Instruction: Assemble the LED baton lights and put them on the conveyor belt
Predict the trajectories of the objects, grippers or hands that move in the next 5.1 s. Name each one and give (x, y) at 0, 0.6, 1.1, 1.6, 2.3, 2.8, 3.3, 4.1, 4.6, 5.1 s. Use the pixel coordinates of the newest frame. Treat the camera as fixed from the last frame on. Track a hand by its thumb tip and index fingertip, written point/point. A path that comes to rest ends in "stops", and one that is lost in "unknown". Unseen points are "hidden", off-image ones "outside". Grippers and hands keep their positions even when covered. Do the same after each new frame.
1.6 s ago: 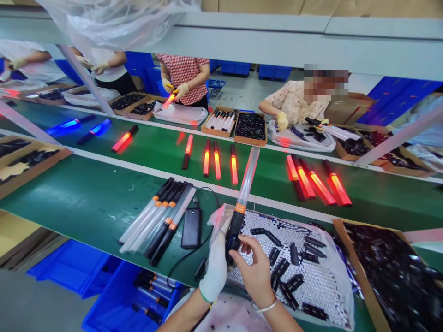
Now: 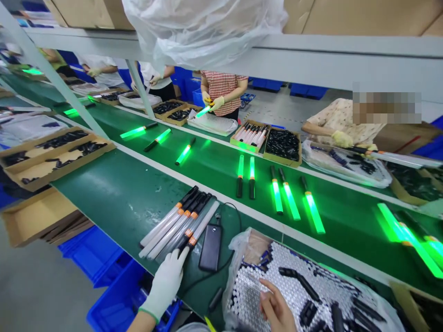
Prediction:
LED baton with black handle and orange collar: (193, 240) (193, 248) (220, 248) (257, 247) (243, 247) (236, 246) (312, 281) (250, 233) (241, 234) (261, 235)
small blue battery: hidden hidden (252, 257) (253, 290) hidden hidden hidden hidden hidden hidden
small blue battery: hidden hidden hidden hidden hidden hidden hidden hidden (248, 278) (260, 279)
left hand: (177, 265)/(187, 248) (187, 279)/(189, 260) unknown
right hand: (263, 294)/(258, 284) (260, 252)/(254, 256) (253, 262)/(251, 247) (259, 309)/(254, 305) (255, 272)/(253, 268) (249, 259)/(248, 248) (284, 274)/(280, 259) (260, 253)/(256, 250) (252, 286)/(248, 281) (268, 292)/(257, 285)

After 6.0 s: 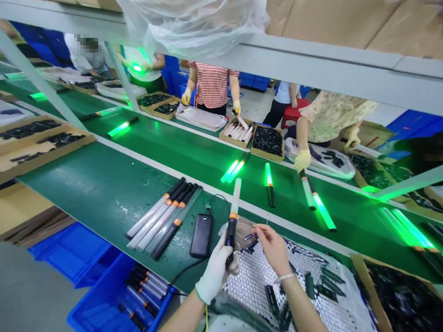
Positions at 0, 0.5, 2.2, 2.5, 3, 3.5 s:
LED baton with black handle and orange collar: (233, 216) (232, 208) (224, 216) (225, 218) (247, 216) (252, 222)
small blue battery: hidden hidden hidden (242, 243) (247, 252) hidden
left hand: (234, 247)/(226, 226) (228, 233)/(223, 222) (222, 241)/(220, 233) (222, 255)/(219, 234) (236, 236)/(239, 228) (239, 241)/(245, 231)
right hand: (256, 230)/(250, 228) (243, 230)/(241, 222) (245, 239)/(244, 244) (245, 235)/(241, 230) (255, 251)/(253, 245) (250, 262)/(246, 256)

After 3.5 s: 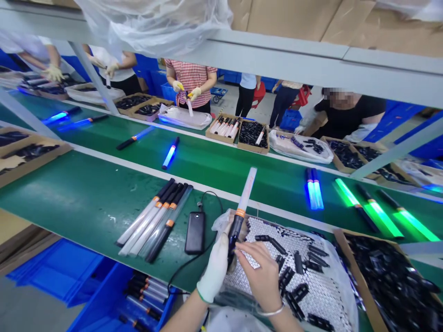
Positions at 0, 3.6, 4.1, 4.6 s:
LED baton with black handle and orange collar: (240, 213) (206, 182) (207, 160) (216, 165)
left hand: (228, 232)/(235, 222) (209, 201)/(202, 196) (200, 176)/(195, 172) (167, 242)/(169, 231)

